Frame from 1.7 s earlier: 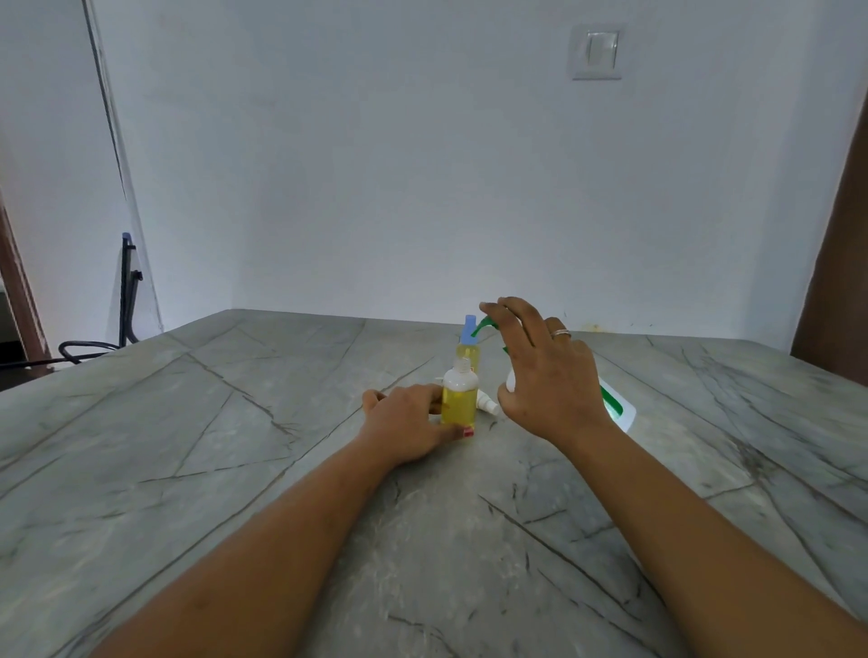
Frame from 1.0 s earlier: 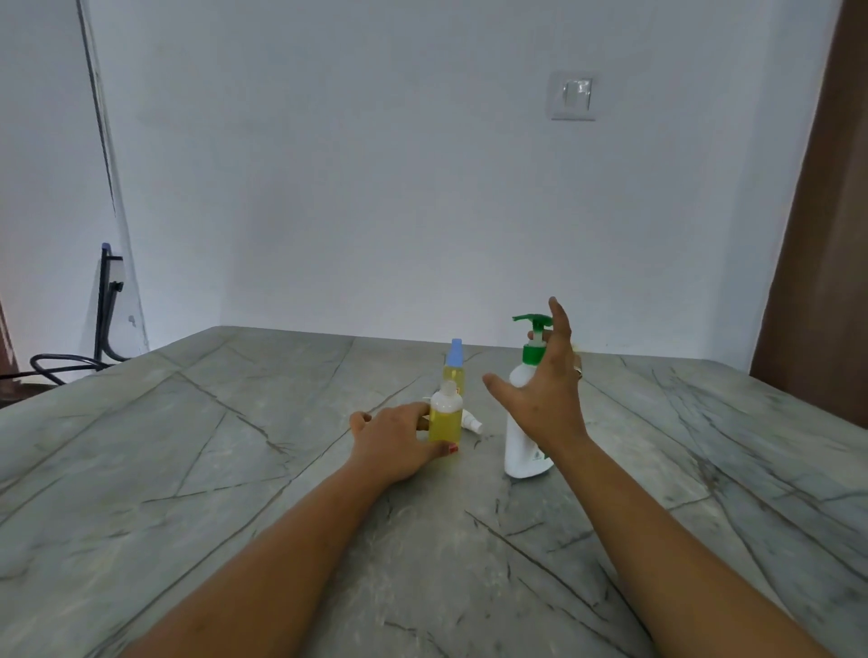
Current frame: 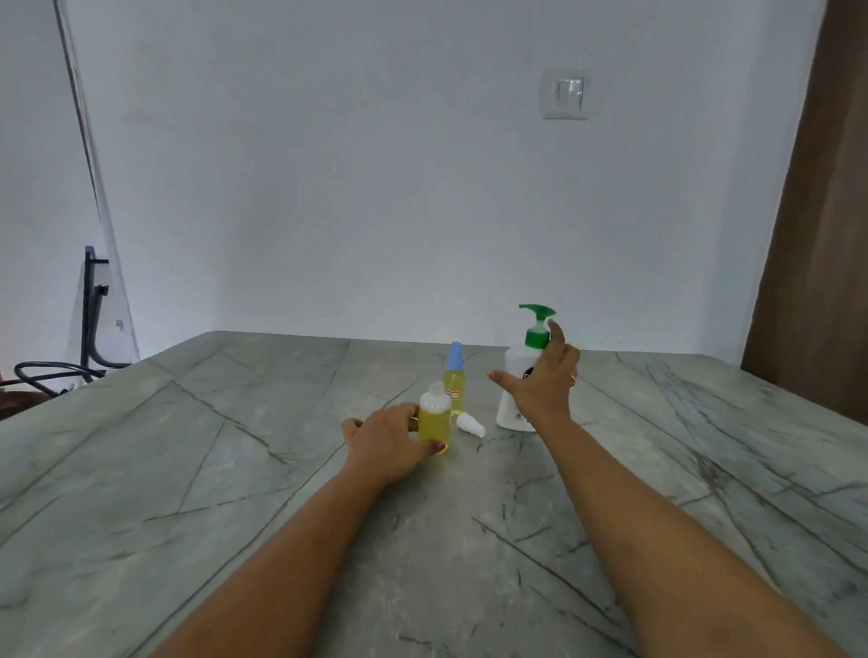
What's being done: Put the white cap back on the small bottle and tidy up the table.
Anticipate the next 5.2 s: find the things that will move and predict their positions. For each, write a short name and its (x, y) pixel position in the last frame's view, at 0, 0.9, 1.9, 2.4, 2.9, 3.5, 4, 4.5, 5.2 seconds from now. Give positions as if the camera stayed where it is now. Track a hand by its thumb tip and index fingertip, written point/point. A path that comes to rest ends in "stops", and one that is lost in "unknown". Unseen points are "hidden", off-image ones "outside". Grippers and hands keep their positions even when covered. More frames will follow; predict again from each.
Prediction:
white spray cap with tube: (469, 425) (462, 422) (489, 339) (449, 345) (434, 374) (441, 377) (444, 380) stops
left hand: (444, 432)/(421, 407) (435, 427)/(411, 394) (439, 416)/(414, 393) (440, 416)/(414, 391) (438, 415)/(414, 392) (447, 411)/(430, 391) (451, 415)/(430, 396) (453, 415)/(439, 399) (451, 414)/(446, 395)
right hand: (487, 372)/(549, 322) (461, 409)/(456, 391) (494, 317)/(489, 326) (458, 333)/(445, 330) (441, 370)/(425, 360) (451, 378)/(429, 366) (451, 381)/(431, 360) (441, 389)/(437, 362) (448, 389)/(437, 363)

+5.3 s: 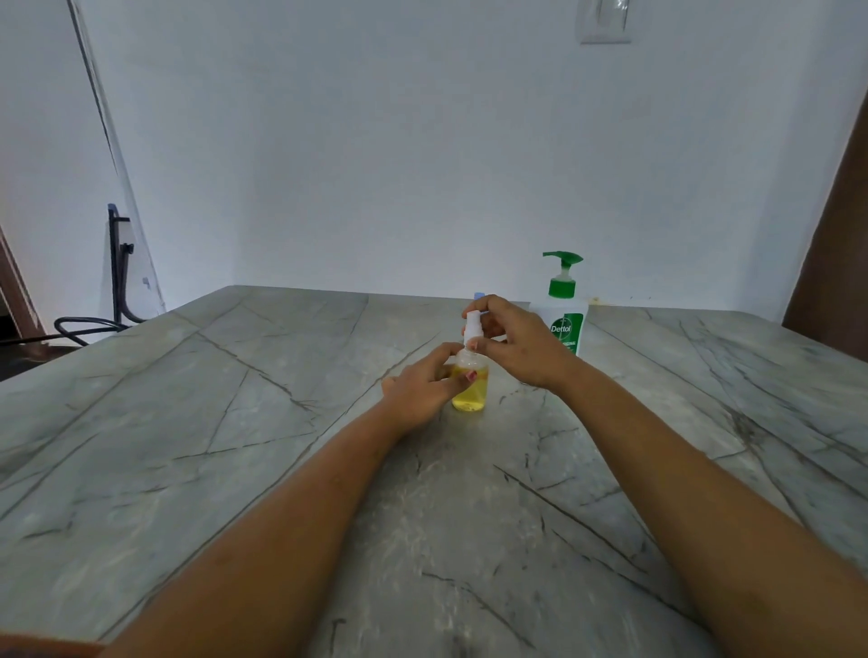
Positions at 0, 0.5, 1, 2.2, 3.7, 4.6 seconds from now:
small clear bottle of yellow liquid: (471, 381) (471, 383) (472, 385) (475, 384) (475, 385) (434, 362)
white spray cap with tube: (473, 330) (475, 329) (477, 331) (478, 333) (478, 334) (434, 319)
left hand: (473, 364)/(468, 345) (478, 364)/(466, 346) (478, 367)/(465, 344) (480, 370)/(467, 351) (479, 371)/(466, 353) (433, 353)/(422, 334)
right hand: (467, 338)/(466, 311) (466, 339)/(462, 305) (458, 352)/(460, 315) (470, 353)/(461, 320) (466, 349)/(468, 318) (549, 308)/(600, 275)

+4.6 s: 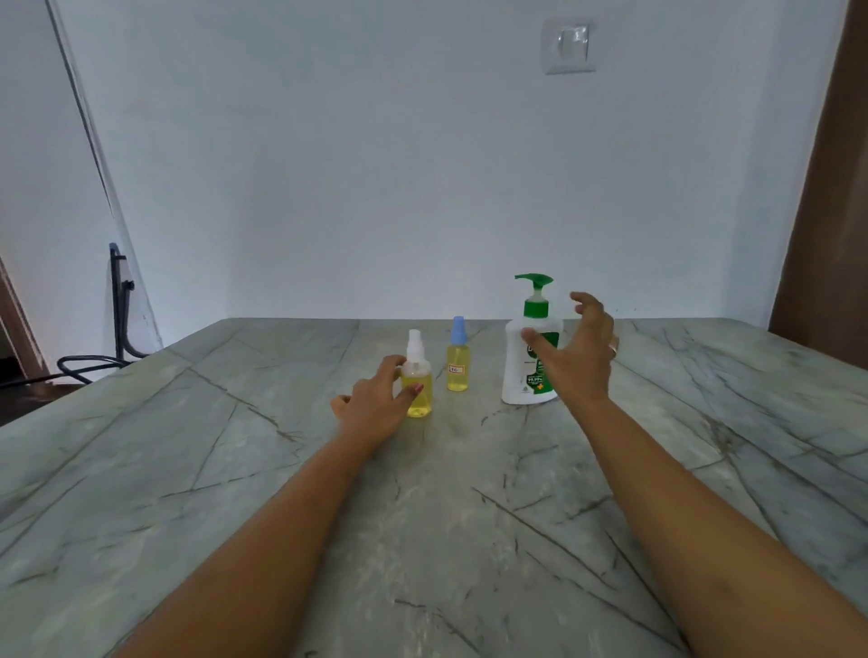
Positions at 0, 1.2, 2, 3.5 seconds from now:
small clear bottle of yellow liquid: (416, 387) (415, 365) (424, 366) (413, 364)
left hand: (414, 378)/(405, 360) (411, 355)/(409, 332) (436, 340)/(422, 336) (424, 359)/(406, 336)
right hand: (523, 329)/(570, 294) (496, 359)/(551, 319) (497, 358)/(553, 318) (494, 360)/(571, 317)

